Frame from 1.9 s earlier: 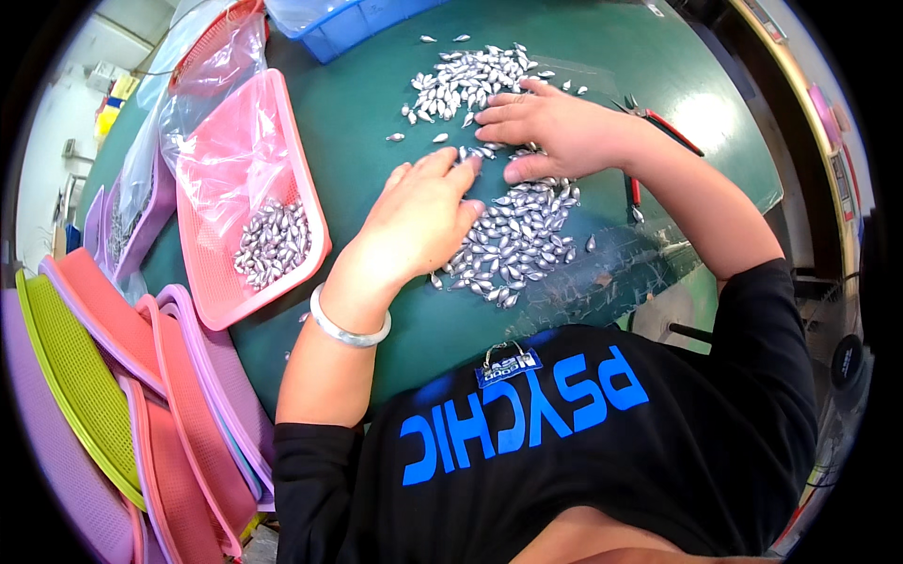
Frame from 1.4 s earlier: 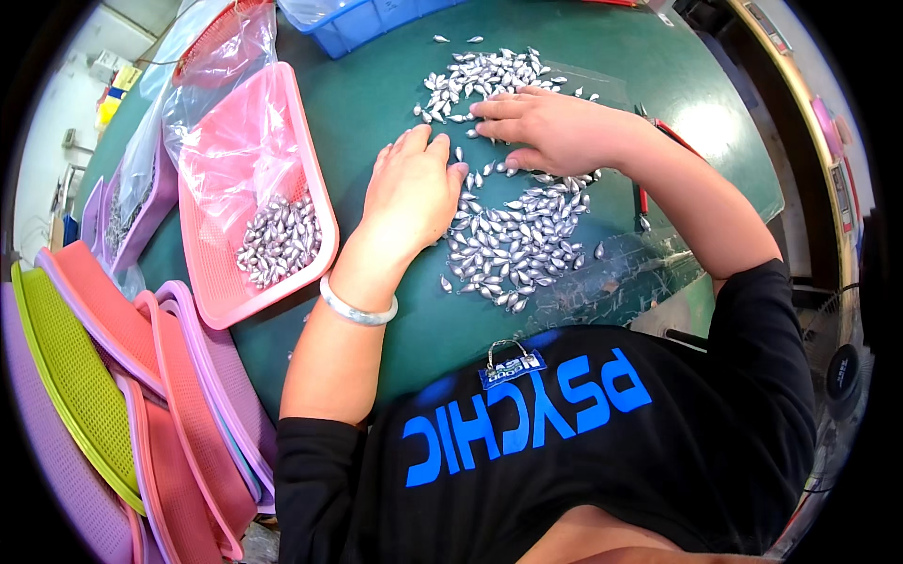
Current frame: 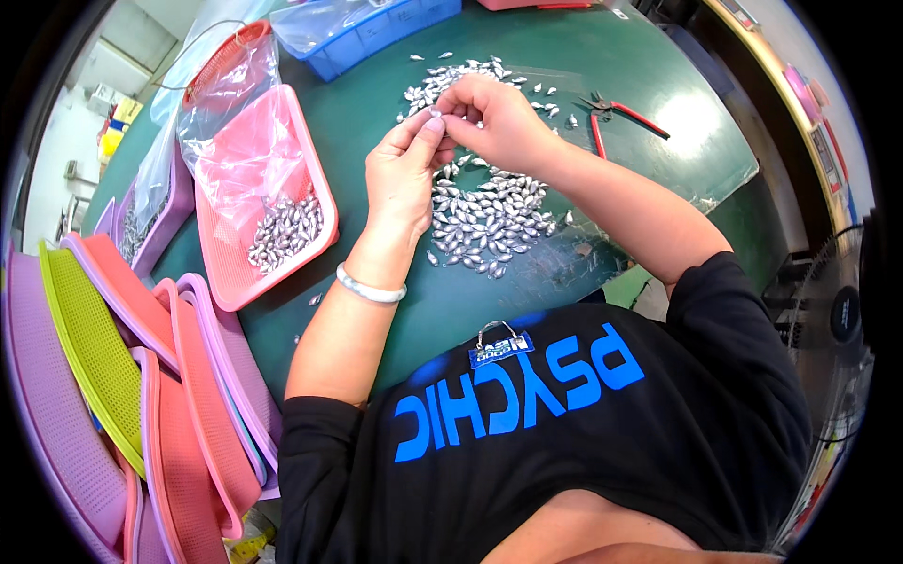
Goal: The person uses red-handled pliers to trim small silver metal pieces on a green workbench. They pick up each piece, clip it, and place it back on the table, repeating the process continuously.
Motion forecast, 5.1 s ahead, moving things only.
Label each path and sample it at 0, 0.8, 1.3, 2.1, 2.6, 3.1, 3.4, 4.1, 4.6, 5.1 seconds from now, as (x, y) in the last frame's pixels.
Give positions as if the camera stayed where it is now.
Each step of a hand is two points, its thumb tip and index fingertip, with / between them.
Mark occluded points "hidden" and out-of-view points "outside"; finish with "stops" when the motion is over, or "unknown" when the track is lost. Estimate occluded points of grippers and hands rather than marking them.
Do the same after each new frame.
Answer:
red-handled pliers: (611, 117) (599, 126) (613, 111) (557, 169) (546, 170) (543, 167) (537, 157) (546, 159) stops
small silver teardrop piece: (436, 114) (448, 123) (470, 134) (481, 120) (474, 124) (470, 125) (461, 125) (467, 120) stops
left hand: (435, 120)/(439, 110) (446, 131)/(456, 125) (462, 137)/(474, 131) (467, 128)/(482, 123) (470, 130)/(481, 126) (466, 131)/(477, 133) (459, 129)/(468, 136) (464, 126)/(474, 125) (473, 132)/(487, 132) (472, 136)/(485, 137)
right hand: (442, 122)/(441, 111) (583, 149)/(610, 103) (619, 126)/(619, 105) (569, 208)/(549, 166) (554, 207)/(541, 183) (554, 196)/(535, 166) (555, 177)/(544, 143) (554, 192)/(539, 154) (558, 185)/(544, 151) (562, 180)/(546, 144)

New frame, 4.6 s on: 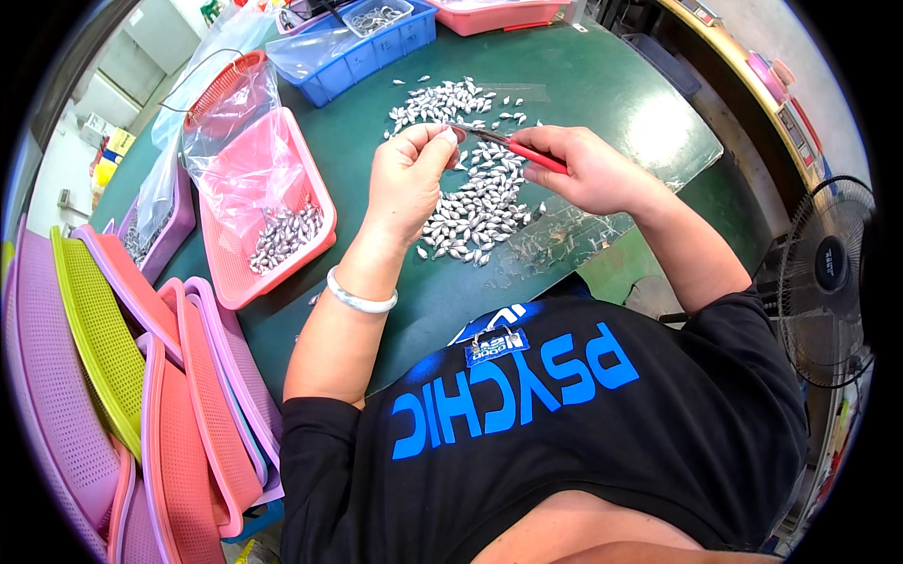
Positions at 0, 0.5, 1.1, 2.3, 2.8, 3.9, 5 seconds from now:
red-handled pliers: (516, 148) (515, 148) (545, 125) (584, 118) (578, 125) stops
small silver teardrop piece: hidden hidden hidden hidden hidden (447, 83) (434, 68)
left hand: (451, 135)/(463, 135) (451, 138)/(462, 140) (442, 132)/(455, 131) (448, 195)/(441, 190) (420, 91)/(421, 85) (446, 80)/(450, 75) (432, 64)/(433, 59)
right hand: (528, 175)/(513, 148) (532, 171)/(515, 142) (548, 155)/(540, 118) (578, 140)/(604, 108) (576, 144)/(602, 112) stops

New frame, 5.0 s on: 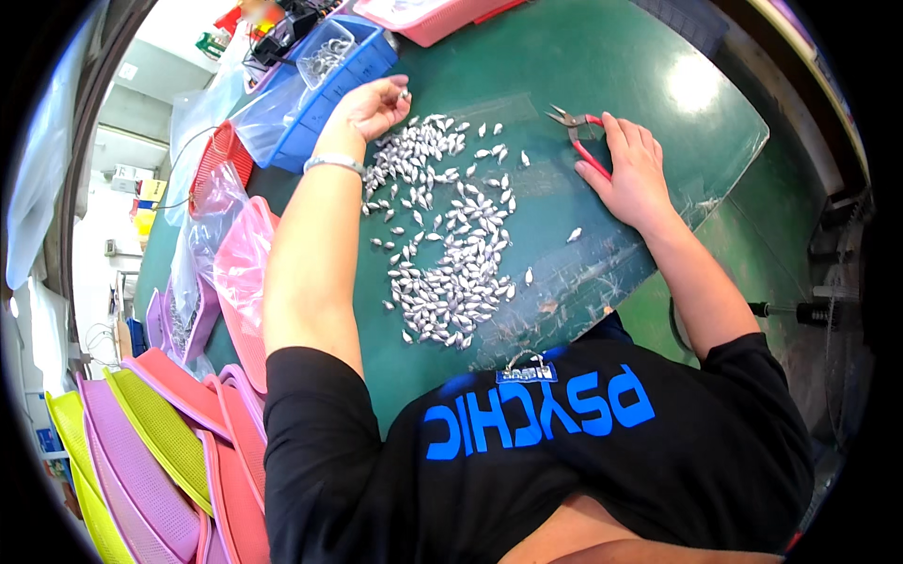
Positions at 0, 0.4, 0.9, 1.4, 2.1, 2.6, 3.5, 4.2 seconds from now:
left hand: (400, 92)/(403, 81) (321, 44)/(322, 38) (464, 130)/(460, 123) (348, 39)/(346, 43) (495, 130)/(490, 122) (334, 41)/(329, 42) (434, 182)/(430, 129) (746, 534)/(777, 508)

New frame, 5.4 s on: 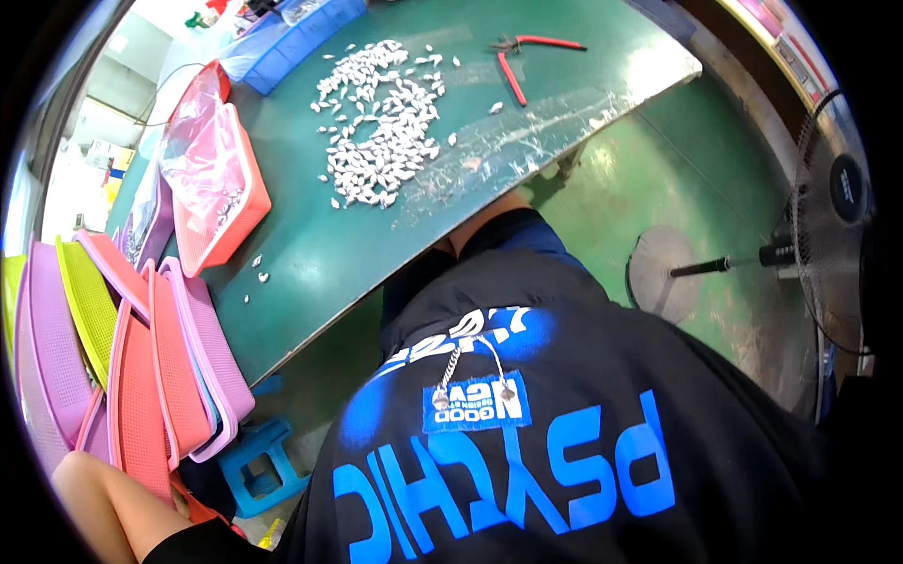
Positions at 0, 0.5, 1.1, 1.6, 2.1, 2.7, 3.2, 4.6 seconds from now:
red-handled pliers: (518, 55) (518, 55) (518, 55) (518, 55) (518, 55) (516, 59) (529, 53) (395, 207)
small silver teardrop piece: hidden hidden hidden (445, 65) (380, 112) (350, 155) (344, 164) (323, 193)

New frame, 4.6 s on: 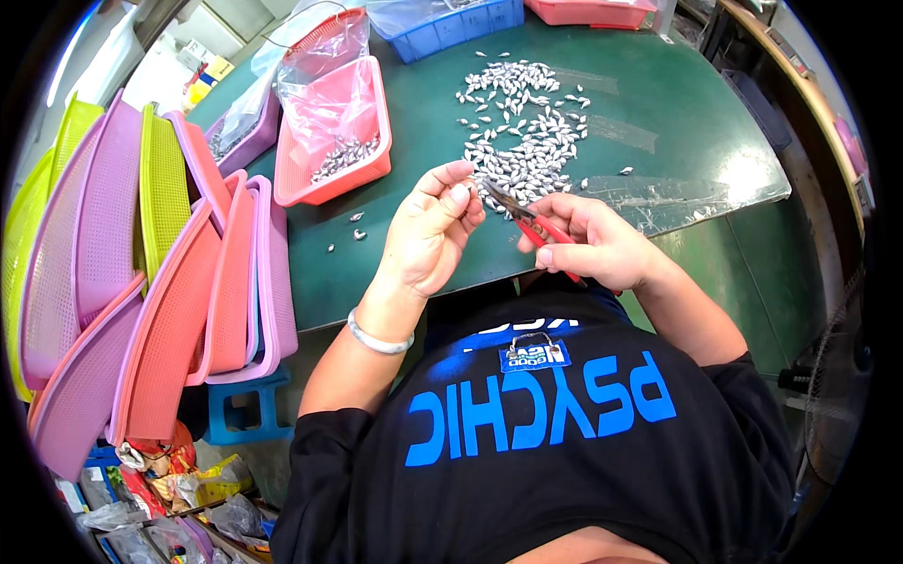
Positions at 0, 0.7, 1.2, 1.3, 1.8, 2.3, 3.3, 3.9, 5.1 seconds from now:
red-handled pliers: (533, 226) (535, 242) (529, 229) (527, 224) (525, 218) (517, 222) (513, 226) (522, 227) (506, 180)
small silver teardrop piece: (468, 185) (473, 194) (469, 189) (469, 189) (472, 182) (465, 187) (461, 192) (464, 193) (445, 169)
left hand: (458, 189)/(466, 170) (468, 196)/(474, 180) (463, 195)/(471, 176) (464, 193)/(472, 178) (467, 186)/(474, 180) (458, 190)/(464, 182) (457, 199)/(459, 190) (456, 197)/(459, 189) (434, 171)/(442, 163)
right hand: (541, 258)/(523, 226) (536, 273)/(519, 240) (537, 264)/(519, 240) (538, 260)/(519, 240) (533, 262)/(515, 220) (526, 258)/(506, 216) (524, 269)/(504, 228) (525, 257)/(509, 221) (533, 216)/(518, 163)

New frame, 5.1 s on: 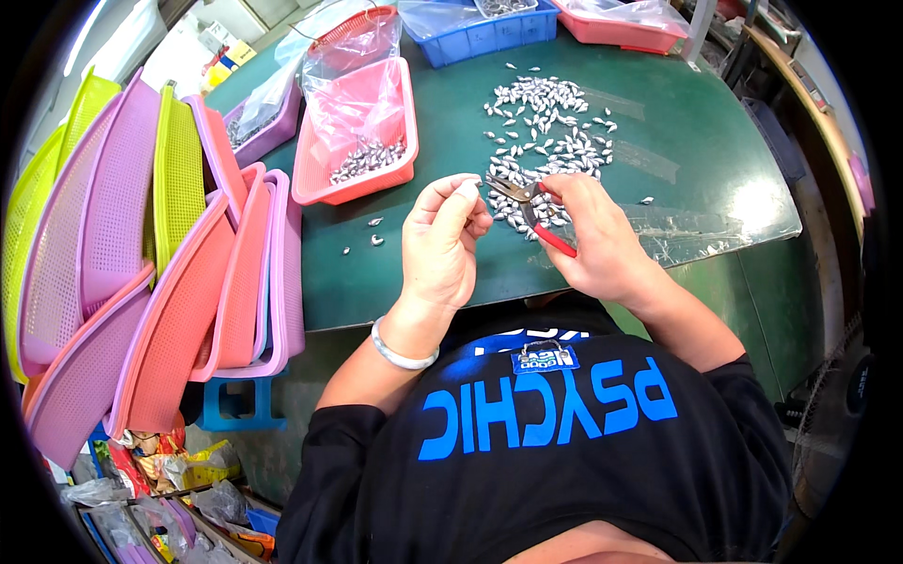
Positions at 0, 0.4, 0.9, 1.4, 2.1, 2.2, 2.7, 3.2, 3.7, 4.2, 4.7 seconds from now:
small silver teardrop piece: (474, 186) (482, 202) (485, 206) (487, 211) (485, 218) (485, 217) (486, 215) (486, 219) stops
left hand: (463, 187)/(471, 180) (478, 203)/(484, 198) (487, 209)/(499, 213) (491, 213)/(505, 216) (486, 223)/(503, 222) (484, 221)/(502, 219) (485, 218)/(503, 217) (487, 222)/(505, 221) (491, 223)/(504, 233) stops
right hand: (554, 240)/(547, 187) (551, 242)/(543, 195) (558, 231)/(546, 195) (563, 223)/(548, 198) (566, 242)/(543, 206) (566, 240)/(547, 201) (579, 230)/(553, 195) (577, 233)/(552, 197) (576, 224)/(552, 201) (574, 233)/(552, 203) (576, 226)/(554, 201)

